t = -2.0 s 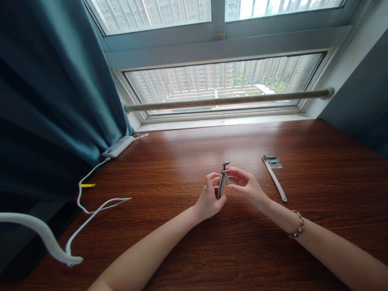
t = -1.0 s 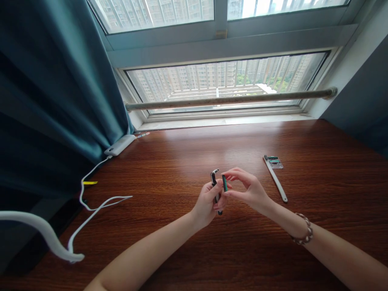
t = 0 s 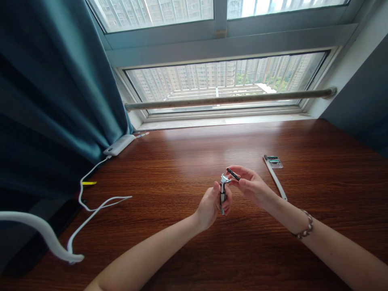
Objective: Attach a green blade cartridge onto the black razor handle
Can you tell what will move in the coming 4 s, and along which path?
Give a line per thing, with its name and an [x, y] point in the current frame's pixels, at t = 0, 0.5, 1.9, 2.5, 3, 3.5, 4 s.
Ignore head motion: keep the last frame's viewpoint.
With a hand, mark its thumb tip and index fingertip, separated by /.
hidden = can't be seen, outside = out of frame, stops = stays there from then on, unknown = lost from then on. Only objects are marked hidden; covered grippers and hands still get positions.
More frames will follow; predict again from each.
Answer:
left hand: [216, 181]/[229, 202] [226, 190]/[230, 210] [222, 188]/[226, 210] [226, 191]/[227, 209] [226, 189]/[225, 206] stops
right hand: [238, 182]/[230, 169] [241, 186]/[228, 175] [235, 192]/[230, 175] [239, 190]/[228, 176] [241, 183]/[229, 174] [238, 183]/[227, 176] [237, 184]/[227, 177]

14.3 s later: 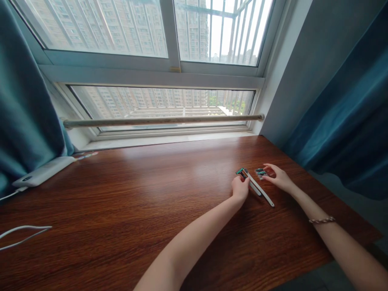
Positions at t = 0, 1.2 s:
left hand: [250, 177]/[248, 181] [234, 198]/[235, 195]
right hand: [263, 177]/[263, 167] [251, 185]/[252, 188]

